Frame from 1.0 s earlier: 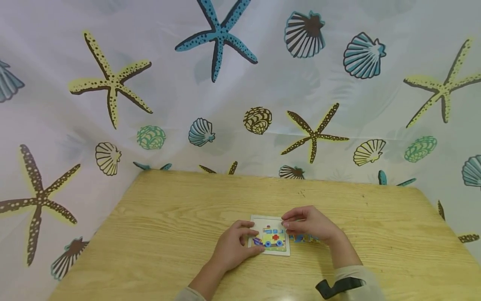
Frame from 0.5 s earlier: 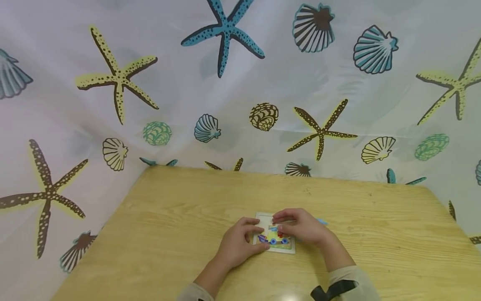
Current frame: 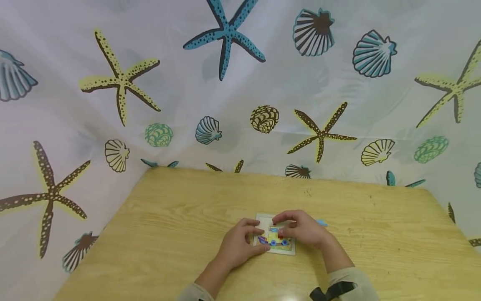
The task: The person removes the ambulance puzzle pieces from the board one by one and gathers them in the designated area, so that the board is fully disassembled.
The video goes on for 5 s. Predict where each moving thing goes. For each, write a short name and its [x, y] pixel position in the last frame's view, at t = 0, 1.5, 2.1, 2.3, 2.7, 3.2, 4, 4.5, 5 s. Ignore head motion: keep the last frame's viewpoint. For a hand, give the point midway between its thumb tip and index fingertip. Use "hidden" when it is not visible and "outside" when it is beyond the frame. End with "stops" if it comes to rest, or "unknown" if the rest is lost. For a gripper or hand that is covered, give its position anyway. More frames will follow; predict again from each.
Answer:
yellow puzzle piece with blue window: [274, 232] [274, 231] [281, 225] [285, 224] [301, 222] [316, 224] [328, 230] [337, 233] [340, 233]
right hand: [260, 218] [261, 216] [269, 214] [274, 213] [287, 212] [301, 215] [310, 220] [318, 223] [320, 222]

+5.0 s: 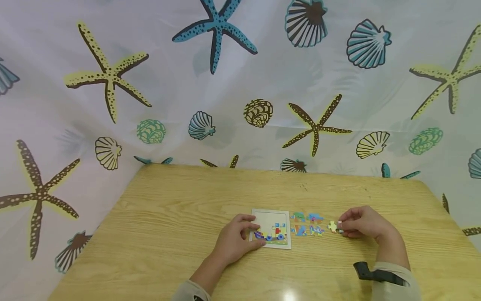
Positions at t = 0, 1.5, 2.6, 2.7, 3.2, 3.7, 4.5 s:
puzzle piece with red cross: [280, 229] [280, 229] [280, 229] [280, 229] [281, 228] [279, 229] [293, 226]
right hand: [315, 216] [307, 199] [268, 214] [267, 216] [265, 220] [265, 221] [277, 215]

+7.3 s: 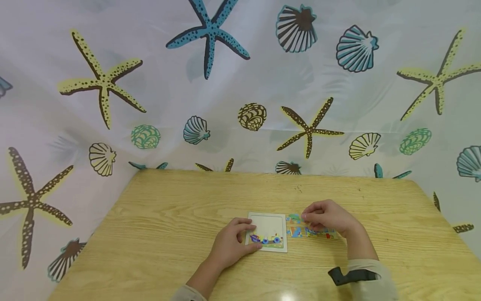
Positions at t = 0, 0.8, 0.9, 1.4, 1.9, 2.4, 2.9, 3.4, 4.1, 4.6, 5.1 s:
puzzle piece with purple patch: [256, 239] [256, 239] [256, 239] [256, 239] [255, 238] [255, 237] [256, 235] [261, 229] [277, 241] [295, 244] [297, 248]
right hand: [284, 209] [250, 217] [247, 219] [243, 225] [243, 226] [240, 229] [239, 224] [242, 217] [261, 227] [276, 230] [281, 232]

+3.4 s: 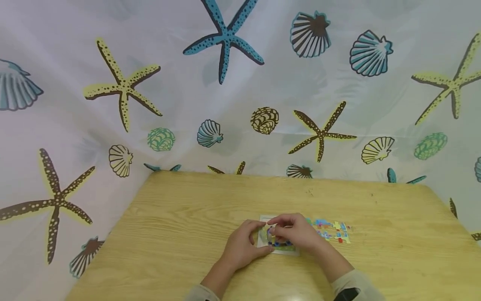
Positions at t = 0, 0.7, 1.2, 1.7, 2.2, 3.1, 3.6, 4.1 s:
puzzle piece with purple patch: [273, 232] [289, 243] [307, 247] [310, 251] stops
right hand: [254, 219] [273, 229] [288, 232] [292, 235] [285, 234] [265, 231] [267, 233] [269, 229]

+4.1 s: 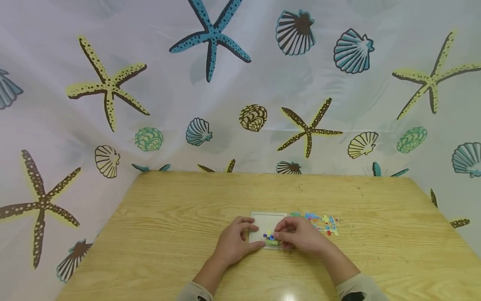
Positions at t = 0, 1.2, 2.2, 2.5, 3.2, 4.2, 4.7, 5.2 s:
puzzle piece with blue wheel and dark blue tab: [271, 237] [313, 241] [315, 245] stops
corner puzzle piece with blue wheel: [280, 239] [280, 239] [280, 239] [280, 239] [280, 239] [283, 239] [290, 238] [316, 234]
right hand: [259, 225] [298, 229] [301, 223] [291, 218] [267, 219] [265, 223] [276, 224] [298, 223]

